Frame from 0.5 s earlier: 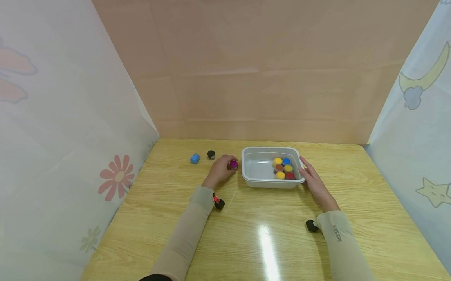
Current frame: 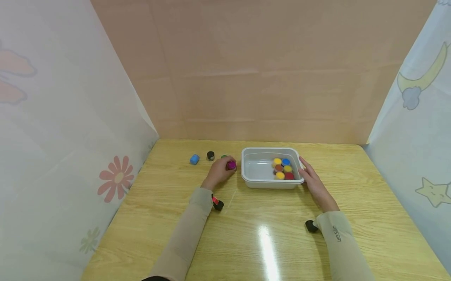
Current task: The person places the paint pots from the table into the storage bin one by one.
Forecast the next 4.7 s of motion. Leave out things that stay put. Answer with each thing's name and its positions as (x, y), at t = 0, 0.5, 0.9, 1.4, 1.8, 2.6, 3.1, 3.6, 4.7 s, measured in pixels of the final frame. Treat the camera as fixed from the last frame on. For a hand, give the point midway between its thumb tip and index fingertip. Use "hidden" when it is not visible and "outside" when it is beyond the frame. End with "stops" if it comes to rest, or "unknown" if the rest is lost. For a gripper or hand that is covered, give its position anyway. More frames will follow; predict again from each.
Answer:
purple-lidded paint pot: (232, 165) (230, 159) (233, 156) (239, 155) (246, 157) (260, 157) (266, 156) (268, 156) (268, 159)
left hand: (238, 167) (237, 161) (241, 158) (247, 156) (255, 158) (269, 157) (274, 157) stops

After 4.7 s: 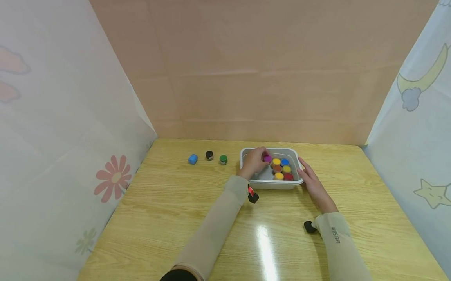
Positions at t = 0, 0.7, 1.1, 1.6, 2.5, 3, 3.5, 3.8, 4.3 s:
left hand: (274, 160) (274, 162) (274, 163) (273, 162) (268, 151) (239, 148) (229, 157) (228, 158) (229, 161)

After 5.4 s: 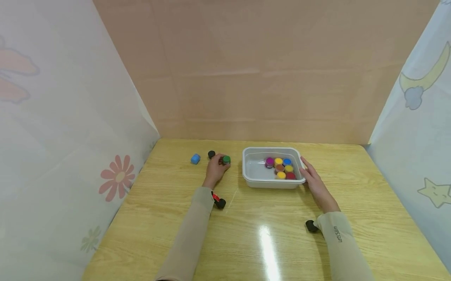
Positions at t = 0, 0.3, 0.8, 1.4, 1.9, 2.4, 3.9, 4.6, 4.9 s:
green-lidded paint pot: (226, 160) (224, 157) (228, 149) (235, 148) (240, 148) (246, 150) (269, 160) (270, 165) (270, 167)
left hand: (231, 161) (230, 158) (233, 149) (238, 147) (243, 147) (251, 148) (278, 161) (279, 167) (279, 169)

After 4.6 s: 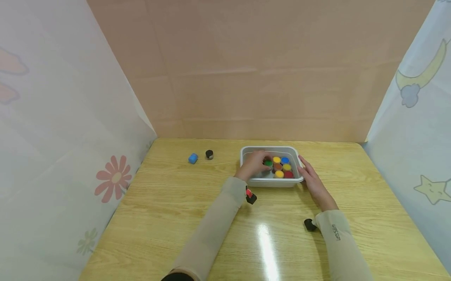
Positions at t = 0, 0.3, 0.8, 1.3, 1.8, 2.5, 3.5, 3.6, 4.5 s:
left hand: (277, 166) (277, 168) (277, 169) (277, 170) (278, 166) (245, 144) (214, 153) stops

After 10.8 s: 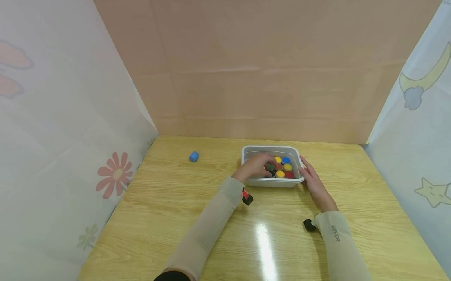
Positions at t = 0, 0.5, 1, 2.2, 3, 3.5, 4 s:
left hand: (280, 172) (247, 140) (201, 143) (198, 155) (195, 153) stops

